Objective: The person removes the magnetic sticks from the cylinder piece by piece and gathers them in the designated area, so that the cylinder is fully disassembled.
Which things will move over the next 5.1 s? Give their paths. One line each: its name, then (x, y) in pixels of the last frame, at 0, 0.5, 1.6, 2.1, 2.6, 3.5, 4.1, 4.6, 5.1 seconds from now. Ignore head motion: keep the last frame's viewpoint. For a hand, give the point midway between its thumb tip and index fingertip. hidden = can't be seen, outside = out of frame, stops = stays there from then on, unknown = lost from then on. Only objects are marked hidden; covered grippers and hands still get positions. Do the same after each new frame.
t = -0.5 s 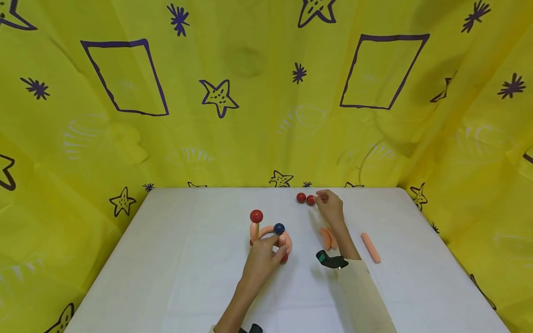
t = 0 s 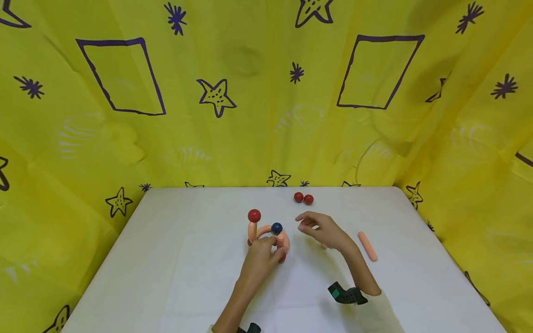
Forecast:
straight peach magnetic stick: (281, 242) (280, 244) (282, 247) (283, 246) (284, 245) (288, 241) (287, 240) (290, 237) (305, 227)
left hand: (287, 248) (286, 255) stops
right hand: (301, 226) (284, 254) (282, 251) (285, 251) (284, 253) (287, 252) (287, 248) (290, 243) (306, 227)

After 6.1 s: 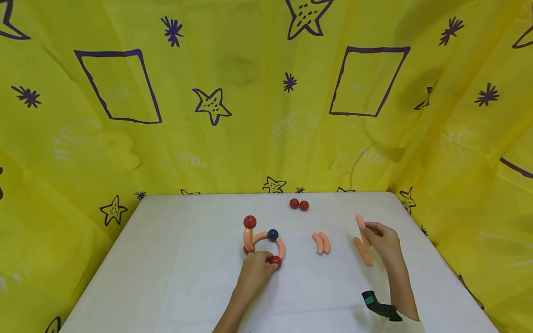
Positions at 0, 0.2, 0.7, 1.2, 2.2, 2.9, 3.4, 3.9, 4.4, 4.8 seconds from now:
straight peach magnetic stick: (364, 230) (371, 237) (371, 249) stops
left hand: (279, 263) (280, 264) (279, 263) (279, 263) (279, 265) (282, 265) (278, 245) (247, 228) (250, 231) (252, 233)
right hand: (367, 226) (374, 234) (374, 245) (373, 246) (380, 225) (333, 226) (301, 242) (281, 261) stops

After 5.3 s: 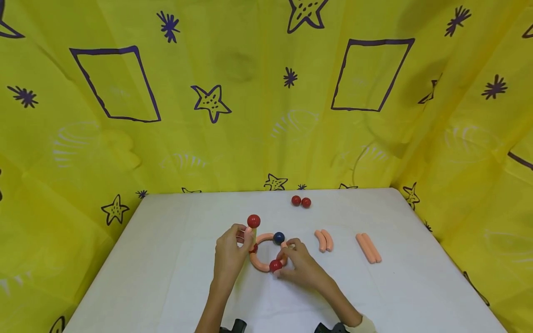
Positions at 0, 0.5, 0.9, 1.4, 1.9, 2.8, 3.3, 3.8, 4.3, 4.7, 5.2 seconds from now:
curved peach magnetic stick: (248, 238) (249, 238) (248, 238) (248, 238) (248, 238) (245, 239) (230, 238) (201, 249) (194, 253) stops
left hand: (254, 232) (256, 232) (256, 234) (256, 236) (255, 237) (253, 239) (237, 233) (207, 241) (198, 249) stops
right hand: (281, 271) (281, 276) (280, 255) (262, 225) stops

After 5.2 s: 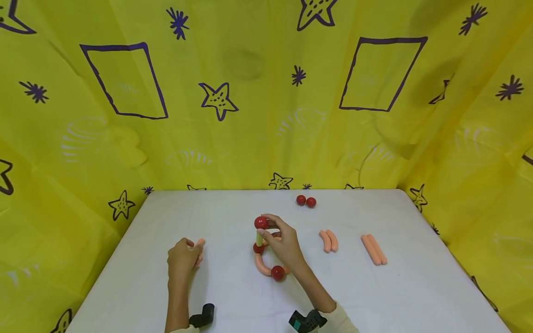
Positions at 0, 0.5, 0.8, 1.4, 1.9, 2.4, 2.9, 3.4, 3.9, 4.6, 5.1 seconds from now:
red magnetic ball: (261, 223) (261, 223) (260, 224) (259, 224) (259, 227) (259, 227) (260, 227) (264, 222) (268, 221) (309, 208) (316, 210)
left hand: (201, 245) (214, 238) (239, 235) (262, 237) (268, 240) stops
right hand: (263, 224) (264, 225) (264, 225) (263, 227) (262, 229) (260, 228) (262, 229) (266, 224) (271, 222) (312, 208) (319, 210)

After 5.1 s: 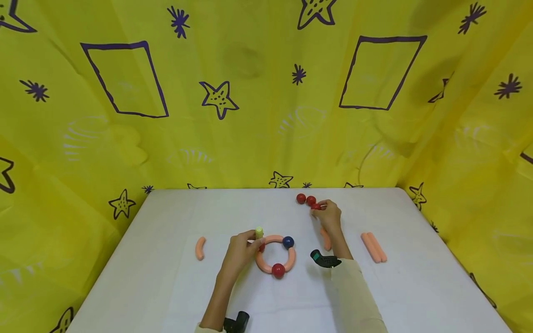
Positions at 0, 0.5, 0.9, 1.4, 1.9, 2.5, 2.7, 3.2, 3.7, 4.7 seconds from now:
straight lime green magnetic stick: (259, 235) (259, 235) (259, 235) (259, 236) (258, 236) (260, 236) (261, 235) (266, 232) (266, 232) (271, 229)
right hand: (319, 209) (320, 208) (321, 208) (320, 200) (273, 216) (264, 233) (263, 236) (267, 237) (268, 236) (273, 230)

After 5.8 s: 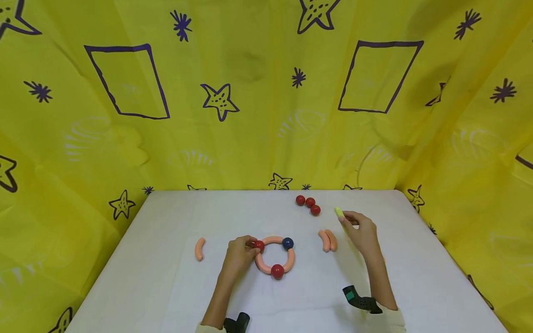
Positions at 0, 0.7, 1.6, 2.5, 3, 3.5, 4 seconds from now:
straight lime green magnetic stick: (344, 221) (385, 246) stops
peach magnetic ring with red and blue balls: (275, 256) (275, 256) (275, 256) (275, 256) (276, 255) (276, 255) (270, 246)
left hand: (262, 247) (263, 246) (263, 247) (263, 246) (261, 251) (269, 257) (276, 262)
right hand: (345, 216) (389, 240) (386, 239) (293, 235) (285, 249) (280, 268) (280, 260)

